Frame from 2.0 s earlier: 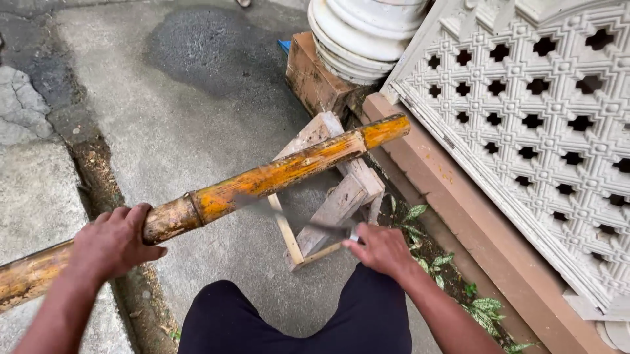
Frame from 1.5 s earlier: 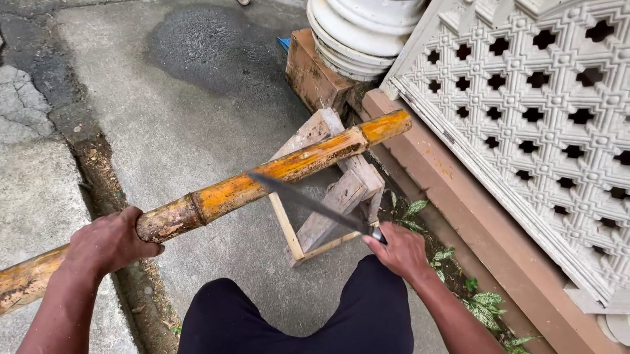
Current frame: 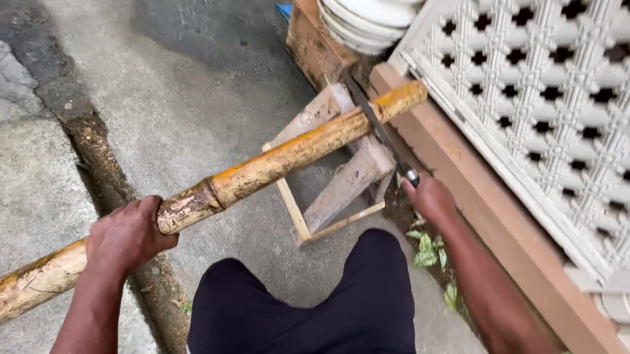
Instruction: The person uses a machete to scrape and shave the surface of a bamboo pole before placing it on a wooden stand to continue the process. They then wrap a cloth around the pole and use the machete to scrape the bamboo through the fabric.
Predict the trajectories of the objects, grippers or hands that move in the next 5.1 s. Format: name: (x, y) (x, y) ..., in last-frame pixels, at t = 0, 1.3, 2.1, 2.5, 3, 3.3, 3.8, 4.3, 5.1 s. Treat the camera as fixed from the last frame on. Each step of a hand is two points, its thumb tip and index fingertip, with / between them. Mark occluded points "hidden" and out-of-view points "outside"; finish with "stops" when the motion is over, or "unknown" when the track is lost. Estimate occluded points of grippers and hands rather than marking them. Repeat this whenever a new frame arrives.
machete: (382, 133) (370, 144) (390, 142) (388, 142) (436, 134) (318, 176) (396, 132) (462, 113) (321, 165)
left hand: (173, 246)/(155, 218) (174, 239)/(155, 212) (178, 238)/(159, 212) (181, 237)/(161, 208) (177, 237)/(161, 209) (177, 235)/(161, 205) (178, 235)/(160, 209) (176, 235)/(159, 207) (168, 240)/(152, 202)
right hand: (387, 196)/(391, 197) (401, 172)/(409, 177) (407, 175)/(414, 173) (405, 169)/(411, 171) (452, 168)/(464, 175) (400, 182)/(401, 182) (405, 175)/(406, 173) (431, 169)/(431, 168) (361, 199)/(381, 202)

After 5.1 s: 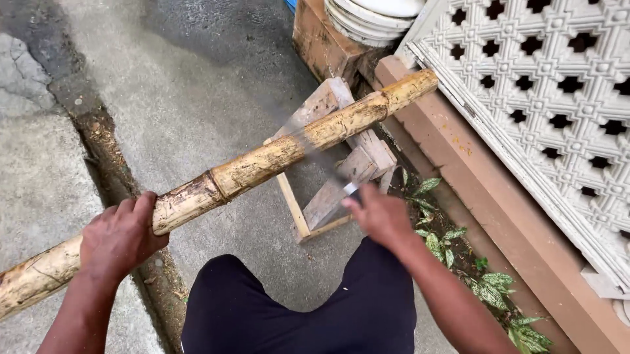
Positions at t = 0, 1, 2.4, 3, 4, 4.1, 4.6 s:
machete: (320, 160) (374, 142) (319, 176) (391, 133) (395, 131) (389, 134) (429, 141)
left hand: (166, 234)/(150, 197) (161, 247)/(152, 215) (150, 238)/(139, 203) (150, 252)/(144, 214) (144, 255)/(146, 219) stops
right hand: (359, 195)/(380, 197) (400, 171)/(412, 178) (382, 189)/(396, 194) (399, 178)/(409, 183) (400, 186)/(416, 189) (407, 178)/(422, 190) (441, 172)/(447, 191)

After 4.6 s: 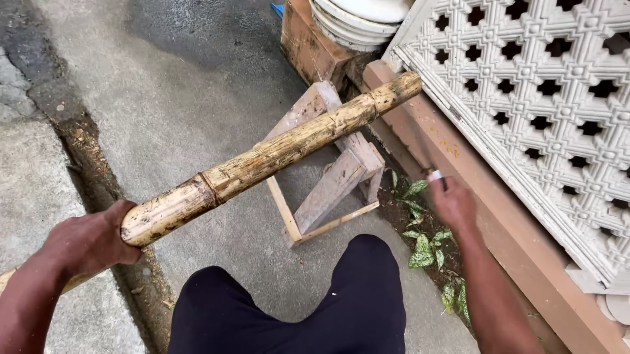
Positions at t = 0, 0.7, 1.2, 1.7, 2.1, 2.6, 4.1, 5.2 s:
long bamboo pole: (215, 186) (213, 189) (232, 173) (269, 141) (278, 6) (278, 6) outside outside
machete: (423, 146) (354, 159) (427, 122) (508, 53) outside (425, 14) (257, 67) (297, 95)
left hand: (138, 258)/(137, 222) (144, 260)/(141, 223) (142, 252)/(137, 216) (187, 211)/(168, 179) (401, 1)/(356, 48) (292, 151)/(266, 192) outside outside
right hand: (435, 176)/(441, 195) (383, 198)/(396, 205) (441, 155)/(450, 170) (551, 89)/(555, 114) outside/(544, 10) (503, 7)/(520, 24) (272, 56)/(293, 52) (328, 104)/(337, 94)

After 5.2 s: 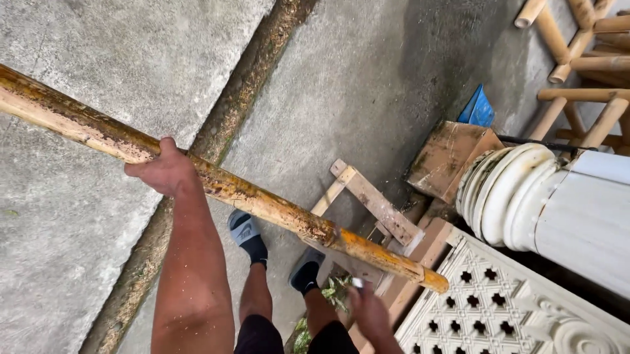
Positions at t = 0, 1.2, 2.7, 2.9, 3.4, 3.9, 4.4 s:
long bamboo pole: (222, 185) (245, 174) (255, 176) (264, 174) stops
machete: (349, 264) (375, 264) (394, 283) (288, 218) (330, 228) (392, 275) (406, 277)
left hand: (166, 139)/(126, 166) (174, 132)/(135, 159) (179, 130)/(136, 152) (173, 126)/(154, 122) (181, 122)/(167, 123) (195, 132)/(149, 149) (184, 128)/(142, 149)
right hand: (345, 294)/(354, 288) (367, 279)/(371, 289) (390, 301)/(390, 314) (322, 279)/(327, 285) (348, 275)/(350, 284) (389, 293)/(386, 312) (388, 304)/(382, 311)

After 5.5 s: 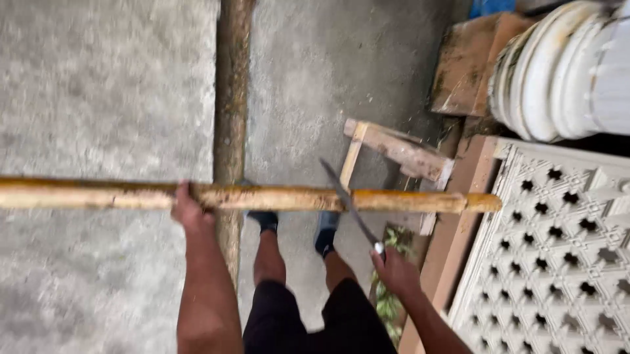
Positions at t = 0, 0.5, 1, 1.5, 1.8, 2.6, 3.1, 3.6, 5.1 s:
long bamboo pole: (246, 198) (241, 195) (243, 203) (242, 195) (257, 197) (261, 198) (271, 208) (295, 207) (316, 215)
machete: (354, 211) (418, 218) (364, 215) (407, 216) (274, 221) (390, 224) (379, 249) (381, 246) (405, 232)
left hand: (181, 181)/(185, 187) (187, 189)/(194, 185) (190, 189)/(186, 205) (190, 189)/(181, 209) (182, 184)/(176, 201) (186, 186)/(180, 201) (169, 200)/(173, 202) (222, 213)/(189, 207) (293, 238)/(297, 199)
right hand: (366, 251)/(374, 257) (398, 245)/(404, 251) (374, 247)/(382, 248) (392, 244)/(396, 250) (328, 254)/(336, 249) (391, 260)/(393, 272) (366, 278)/(367, 278) (388, 283)/(395, 285) (393, 257)/(394, 257)

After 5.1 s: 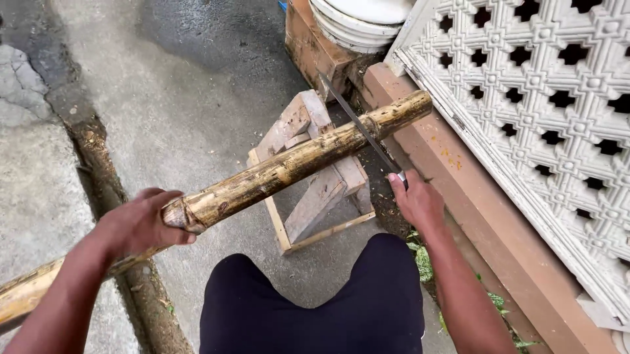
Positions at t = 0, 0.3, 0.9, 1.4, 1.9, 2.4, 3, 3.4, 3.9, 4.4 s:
long bamboo pole: (217, 202) (208, 194) (205, 187) (205, 187) (203, 189) (191, 190) (205, 186) (210, 192) stops
machete: (366, 134) (354, 132) (337, 145) (367, 126) (313, 156) (352, 117) (337, 138) (365, 128) (317, 158) (293, 167)
left hand: (194, 249)/(178, 202) (167, 234)/(142, 202) (159, 232)/(143, 204) (160, 232)/(142, 203) (160, 230)/(141, 198) (146, 231)/(128, 199) (132, 242)/(132, 202) (141, 247)/(142, 215) (148, 252)/(144, 219) (139, 256)/(139, 220)
right hand: (391, 175)/(403, 182) (374, 173)/(389, 181) (363, 164)/(378, 164) (380, 152)/(395, 159) (374, 165)/(390, 169) (367, 163)/(382, 164) (368, 154)/(380, 167) (389, 160)/(400, 165) (370, 172)/(385, 177) (363, 185)/(376, 187)

